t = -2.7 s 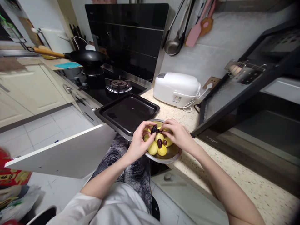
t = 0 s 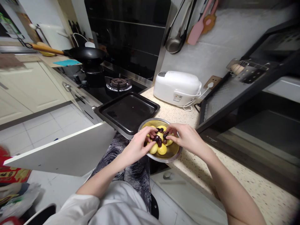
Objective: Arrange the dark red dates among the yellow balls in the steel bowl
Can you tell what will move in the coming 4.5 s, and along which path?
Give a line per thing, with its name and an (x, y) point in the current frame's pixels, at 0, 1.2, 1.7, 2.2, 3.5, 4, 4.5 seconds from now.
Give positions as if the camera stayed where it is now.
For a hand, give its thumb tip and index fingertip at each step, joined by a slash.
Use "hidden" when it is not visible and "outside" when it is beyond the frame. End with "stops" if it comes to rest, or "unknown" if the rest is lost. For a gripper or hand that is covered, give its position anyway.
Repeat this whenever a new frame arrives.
bunch of dark red dates: (157, 137) (159, 135) (161, 138) (166, 138) (166, 134) (159, 116) (125, 111)
left hand: (156, 141)/(160, 132) (157, 147)/(159, 129) (165, 148)/(169, 133) (165, 144)/(169, 137) (170, 136)/(171, 137) (165, 117)/(162, 120) (129, 110)/(129, 112)
right hand: (168, 137)/(167, 135) (174, 118)/(172, 120) (176, 118)/(174, 121) (180, 119)/(177, 122) (183, 146)/(180, 148) (171, 144)/(168, 140) (168, 139)/(167, 136)

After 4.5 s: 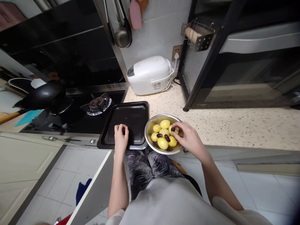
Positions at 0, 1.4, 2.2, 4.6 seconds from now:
bunch of dark red dates: (123, 130) (111, 136) stops
left hand: (126, 127)/(127, 128) (160, 136)/(162, 133) (171, 137)/(169, 132) unknown
right hand: (172, 131)/(170, 129) (179, 136)/(180, 137) (165, 136)/(168, 128) unknown

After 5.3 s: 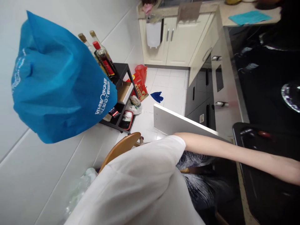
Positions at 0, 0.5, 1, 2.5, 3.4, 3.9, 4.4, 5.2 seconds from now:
bunch of dark red dates: (258, 135) (260, 138) (262, 144) (259, 145) stops

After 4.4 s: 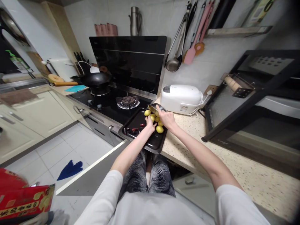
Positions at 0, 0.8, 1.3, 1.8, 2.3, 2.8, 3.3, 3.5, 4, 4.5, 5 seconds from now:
steel bowl: (157, 109) (184, 145) (181, 155) (182, 152) stops
yellow ball: (152, 117) (157, 121) (175, 142) (179, 148) (182, 148) (179, 147) stops
yellow ball: (160, 129) (160, 129) (160, 129) (160, 129) (160, 129) (160, 132) (163, 132) (173, 140) (176, 143) (175, 145) (172, 150)
left hand: (149, 115)/(151, 112) (157, 120)/(155, 118) (176, 147)/(176, 139) (179, 153)/(181, 142) (176, 154)/(179, 149) (159, 137)/(161, 129) (163, 136)/(165, 127) (172, 145)/(175, 138) (173, 147)/(178, 142) (172, 146)/(178, 143) (165, 128)/(170, 123)
right hand: (162, 114)/(157, 106) (199, 148)/(197, 147) (194, 155)/(192, 156) (182, 157)/(177, 144) (182, 151)/(183, 146) (181, 150)/(180, 143) (180, 151)/(180, 146) (180, 150)/(181, 144) (183, 149)/(183, 142) (185, 150)/(183, 144) (186, 151)/(183, 146)

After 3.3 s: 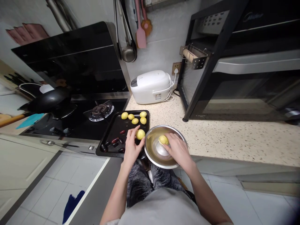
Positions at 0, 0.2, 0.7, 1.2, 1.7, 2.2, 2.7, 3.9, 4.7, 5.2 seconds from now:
yellow ball: (141, 134) (152, 139) (158, 138) (158, 140) (157, 147) (171, 150) (165, 151) (171, 144) (172, 146) (171, 147)
yellow ball: (143, 121) (143, 121) (143, 121) (143, 121) (142, 120) (142, 123) (155, 134) (165, 153) stops
yellow ball: (143, 114) (143, 114) (143, 114) (143, 114) (143, 114) (143, 114) (143, 114) (143, 114) (144, 116) (152, 130)
left hand: (143, 137)/(141, 127) (154, 143)/(155, 135) (158, 142)/(160, 135) (156, 142)/(160, 136) (145, 125)/(149, 118) (139, 125)/(144, 121) (157, 139)/(155, 132) (150, 133)/(152, 126) (142, 120)/(145, 115) (153, 134)/(153, 126)
right hand: (166, 143)/(164, 138) (166, 142)/(164, 135) (167, 140)/(166, 133) (168, 141)/(165, 135) (169, 142)/(166, 138) (170, 144)/(167, 140) (167, 143)/(164, 138) (175, 144)/(169, 141) (175, 147)/(169, 144) (173, 145)/(169, 144)

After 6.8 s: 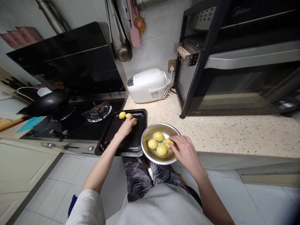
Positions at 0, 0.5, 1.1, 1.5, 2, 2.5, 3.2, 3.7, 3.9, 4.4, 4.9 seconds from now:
yellow ball: (134, 122) (149, 124) (166, 135) stops
yellow ball: (128, 115) (128, 115) (128, 115) (128, 115) (128, 115) (130, 117) (157, 138) (162, 141) stops
left hand: (132, 125)/(137, 121) (151, 127)/(154, 121) (167, 140)/(173, 135) (160, 139)/(171, 129) (149, 128)/(154, 120) (128, 121)/(132, 116) (158, 142)/(162, 134) (158, 148)/(164, 138) (156, 149)/(162, 138) (141, 129)/(144, 121) (124, 119)/(126, 113)
right hand: (171, 142)/(168, 142) (170, 144)/(167, 144) (170, 144)/(169, 147) (170, 143)/(167, 141) (169, 144)/(167, 143) (169, 146)/(166, 144) (164, 152)/(159, 147) (166, 151)/(163, 152) (167, 151)/(164, 152) (169, 148)/(164, 142) (169, 145)/(162, 142)

